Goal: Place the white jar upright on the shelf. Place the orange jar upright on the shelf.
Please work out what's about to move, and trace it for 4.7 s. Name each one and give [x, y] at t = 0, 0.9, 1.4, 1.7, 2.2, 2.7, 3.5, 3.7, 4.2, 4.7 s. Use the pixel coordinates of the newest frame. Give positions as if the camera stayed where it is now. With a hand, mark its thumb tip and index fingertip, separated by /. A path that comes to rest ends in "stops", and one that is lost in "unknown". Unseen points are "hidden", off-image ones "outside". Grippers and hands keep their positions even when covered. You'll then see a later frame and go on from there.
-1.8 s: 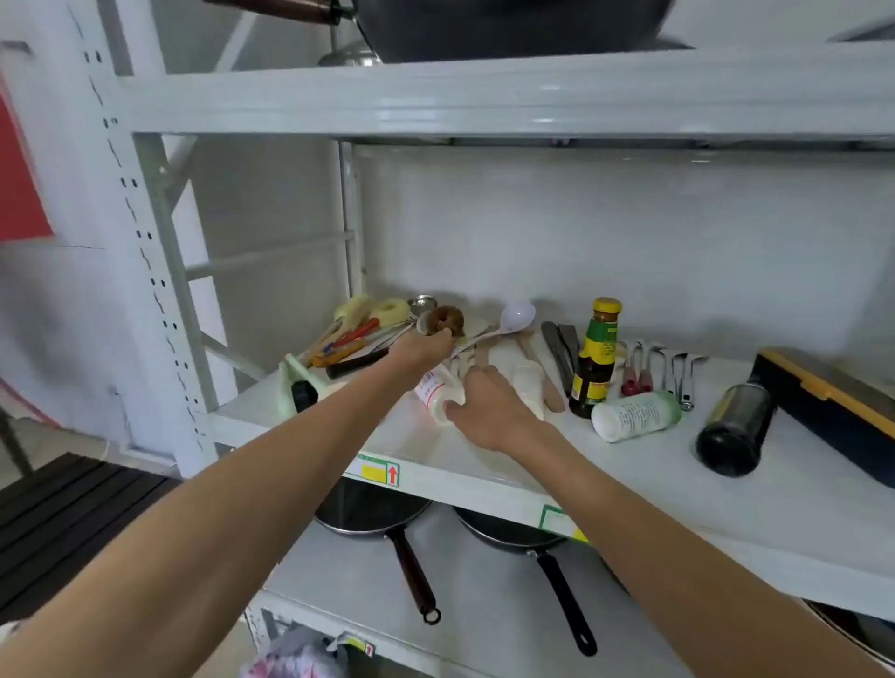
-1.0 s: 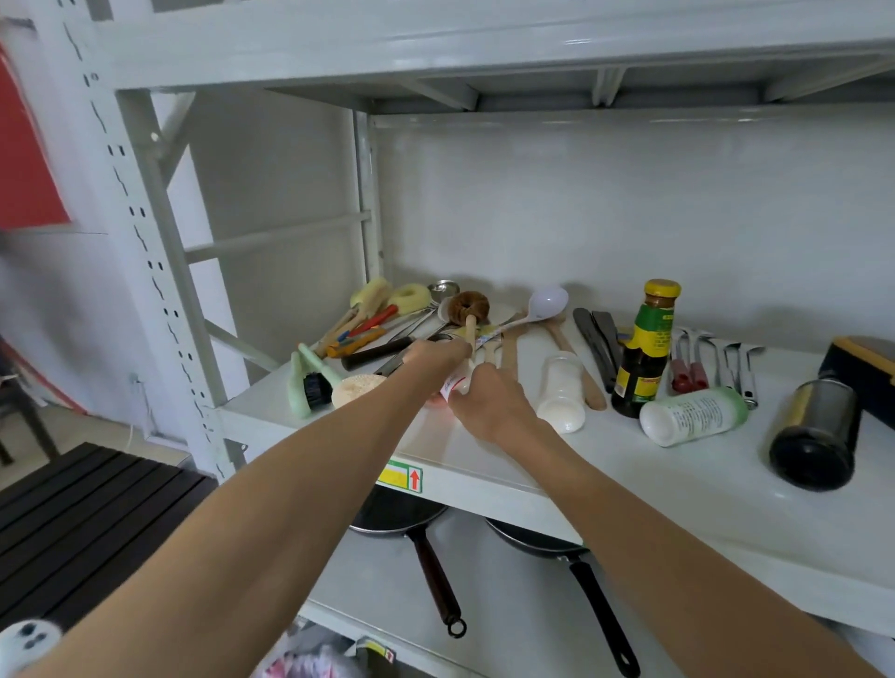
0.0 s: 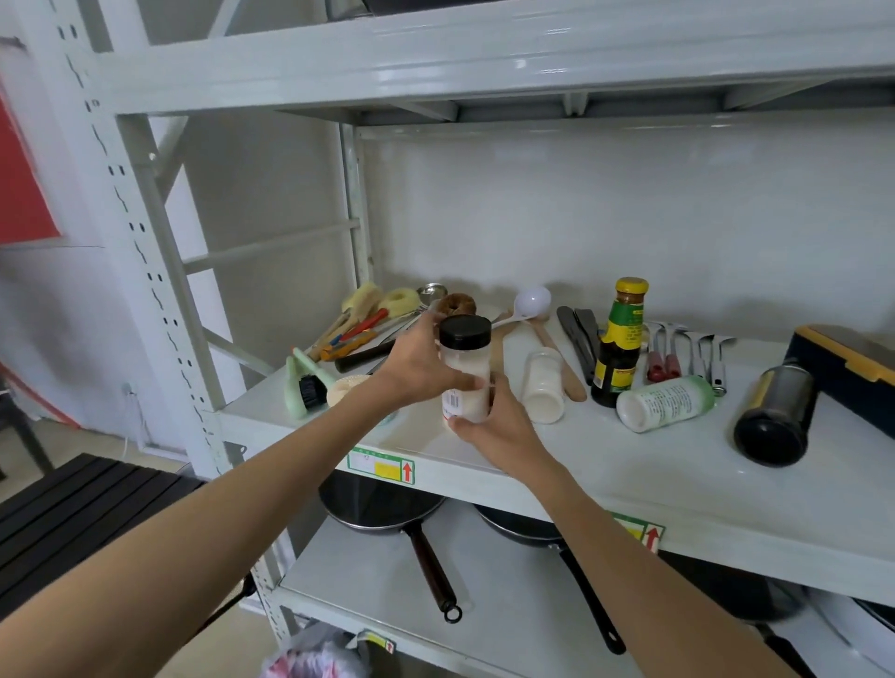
left hand: [485, 383]/[450, 323] [457, 344]/[478, 317] [483, 346]/[476, 324] [450, 356]/[471, 332] [470, 353]/[474, 317] [429, 351]/[458, 326] [448, 328]/[486, 285] [493, 385]/[502, 352] [563, 388]/[528, 395] [567, 419]/[530, 393]
right hand: [448, 420]/[476, 380] [450, 428]/[472, 386] [446, 426]/[466, 390] [443, 429]/[464, 387] [445, 430]/[460, 390] [452, 423]/[470, 394] [516, 395]/[497, 375] [562, 335]/[548, 341] [528, 354]/[534, 333] [536, 346]/[544, 334]

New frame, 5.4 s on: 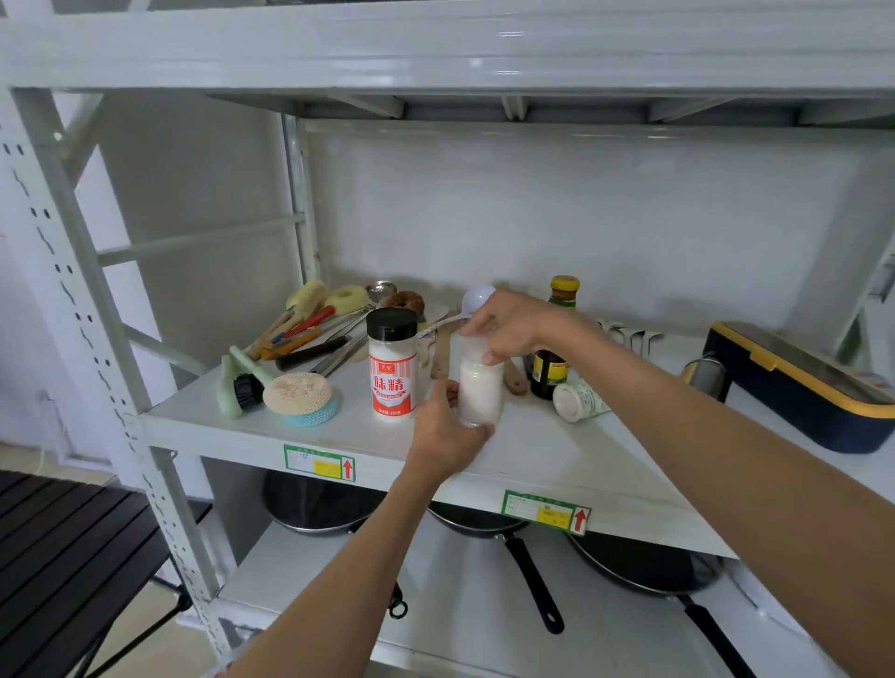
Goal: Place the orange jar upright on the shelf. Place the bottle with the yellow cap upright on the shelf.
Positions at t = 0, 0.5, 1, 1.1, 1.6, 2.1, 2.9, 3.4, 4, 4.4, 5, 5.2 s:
left hand: [492, 424]/[461, 388] [506, 421]/[462, 382] [480, 419]/[454, 386] [476, 425]/[460, 393] [481, 412]/[458, 387] stops
right hand: [484, 359]/[463, 331] [440, 358]/[480, 330] [486, 360]/[486, 335] [479, 360]/[486, 341] [464, 347]/[499, 346] [475, 328]/[501, 339] [550, 280]/[571, 275] [551, 289]/[549, 286] [562, 293]/[550, 295] [566, 298]/[551, 296] [550, 296]/[556, 289] [558, 297]/[554, 291]

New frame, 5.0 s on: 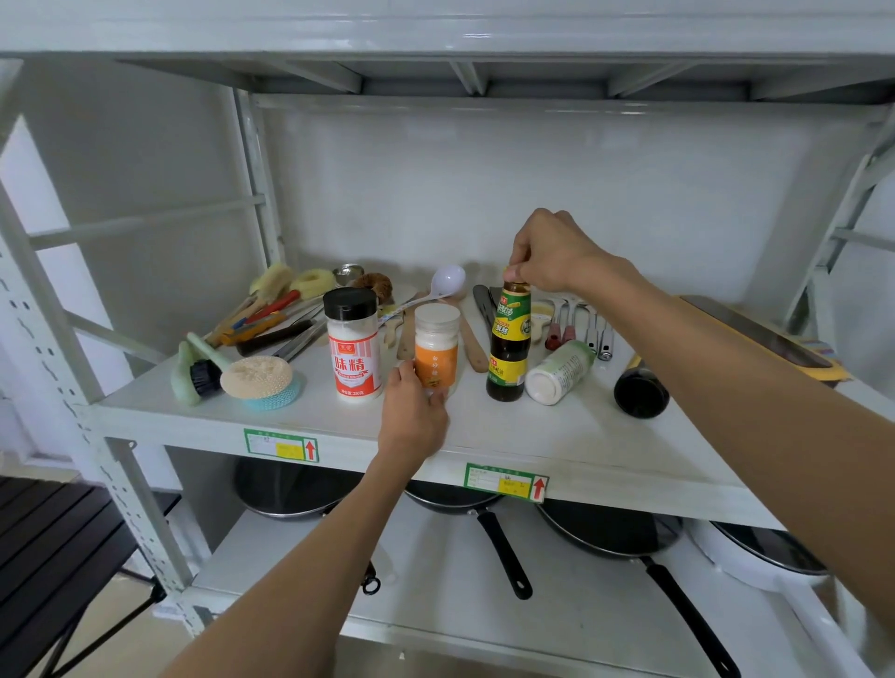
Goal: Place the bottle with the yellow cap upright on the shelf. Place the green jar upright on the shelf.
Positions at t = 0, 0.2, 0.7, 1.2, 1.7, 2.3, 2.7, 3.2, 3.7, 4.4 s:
green and white jar: [559, 372] [559, 372] [559, 372] [559, 372] [559, 372] [559, 372] [559, 372] [586, 351] [587, 341] [605, 361]
left hand: [442, 388]/[418, 361] [442, 389]/[417, 361] [442, 390]/[419, 362] [443, 389]/[418, 360] [443, 389]/[418, 362] [456, 388]/[409, 357] [574, 385]/[568, 349] [566, 392]/[565, 365] [596, 389]/[560, 367] [595, 396]/[569, 378]
right hand: [508, 271]/[514, 264] [516, 272]/[511, 266] [532, 269]/[513, 267] [538, 276]/[515, 277] [540, 276]/[514, 281] [552, 234]/[546, 216] [573, 320]/[592, 321] [554, 351]/[570, 345] [549, 332]/[575, 304] [594, 335]/[583, 318]

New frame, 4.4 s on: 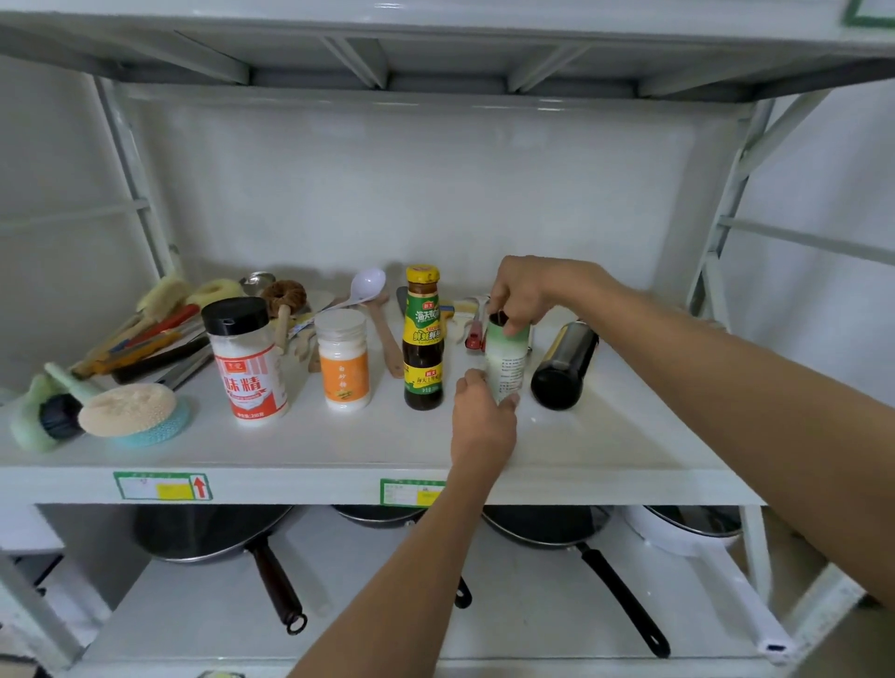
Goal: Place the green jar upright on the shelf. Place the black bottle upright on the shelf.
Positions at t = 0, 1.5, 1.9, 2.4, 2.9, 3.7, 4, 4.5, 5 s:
black soy sauce bottle with yellow and red label: [565, 363] [565, 363] [565, 363] [565, 363] [553, 369] [570, 331] [584, 315] [591, 314] [597, 309]
left hand: [512, 393]/[487, 377] [505, 402]/[485, 380] [499, 404]/[486, 380] [517, 408]/[480, 351] [600, 393]/[573, 359] [577, 368]/[563, 354] [596, 373]/[566, 359] [607, 388]/[568, 369] [613, 390]/[573, 367]
right hand: [504, 331]/[494, 314] [493, 344]/[507, 325] [489, 343]/[521, 313] [574, 307]/[599, 310] [558, 312]/[579, 332] [550, 309]/[575, 305] [563, 287]/[605, 272] [570, 292]/[619, 260] [605, 276]/[594, 268]

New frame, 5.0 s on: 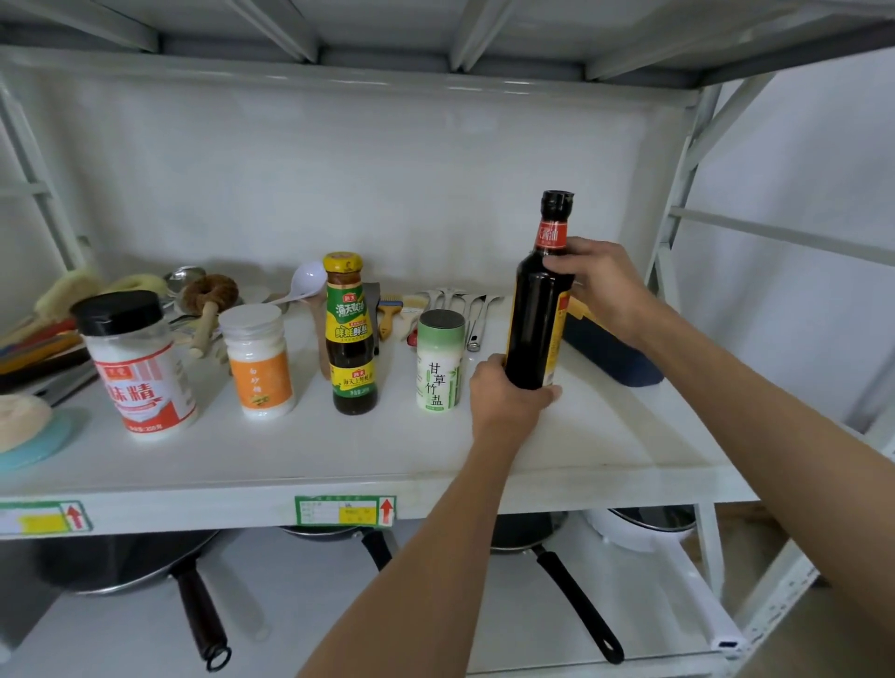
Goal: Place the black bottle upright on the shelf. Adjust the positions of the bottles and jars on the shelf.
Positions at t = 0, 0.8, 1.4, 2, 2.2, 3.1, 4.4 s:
black soy sauce bottle with yellow and red label: [540, 301] [540, 301] [538, 301] [539, 299] [539, 302] [566, 305] [617, 310]
left hand: [558, 387]/[517, 364] [544, 381]/[506, 348] [536, 379]/[519, 348] [525, 400]/[523, 362] [457, 393]/[432, 359] [456, 395]/[435, 384] [372, 394]/[309, 374]
right hand: [544, 265]/[534, 256] [553, 241]/[565, 211] [539, 235]/[556, 219] [571, 318]/[588, 300] [527, 377]/[564, 348] [528, 387]/[560, 365] [410, 400]/[453, 363]

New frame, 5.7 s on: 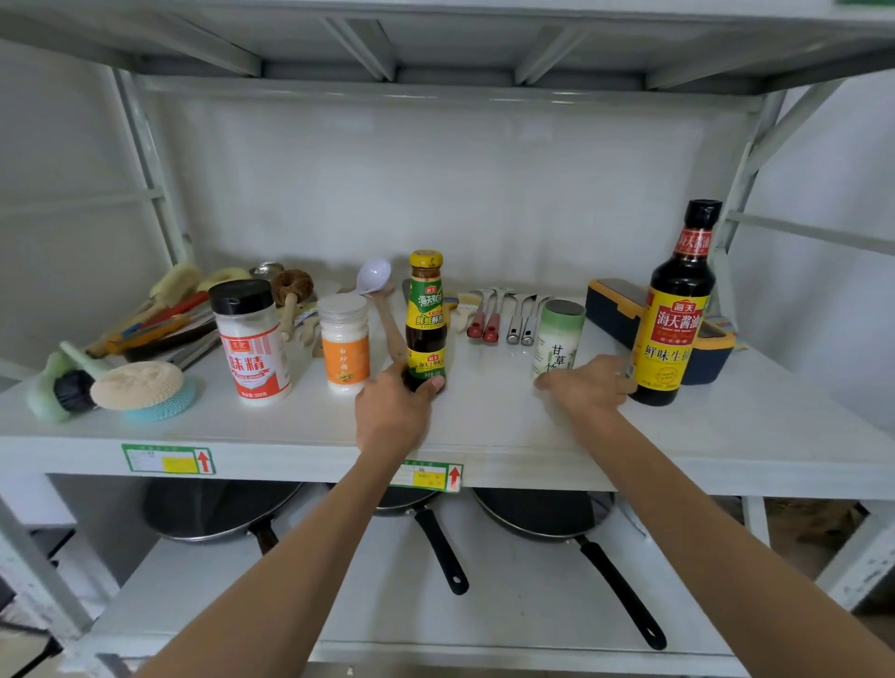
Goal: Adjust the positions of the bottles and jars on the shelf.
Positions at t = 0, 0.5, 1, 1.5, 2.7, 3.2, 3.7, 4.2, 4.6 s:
white jar with red label and black lid: [250, 341] [250, 341] [250, 341] [250, 341] [250, 341] [254, 335] [262, 323] stops
small jar with orange label and white lid: [345, 343] [345, 343] [345, 343] [344, 340] [365, 330] stops
sauce bottle with yellow cap: [425, 323] [430, 323] [470, 316] stops
left hand: [440, 373]/[418, 366] [439, 374]/[426, 375] [438, 375]/[411, 361] [364, 376]/[337, 354] [349, 365]/[326, 355] [272, 380]/[250, 379] [272, 371]/[248, 365] [388, 360]/[363, 352] [390, 366]/[370, 358]
right hand: [537, 382]/[603, 360] [415, 334]/[427, 320] [450, 325]/[468, 311] [447, 374]/[492, 340] [450, 382]/[469, 354] stops

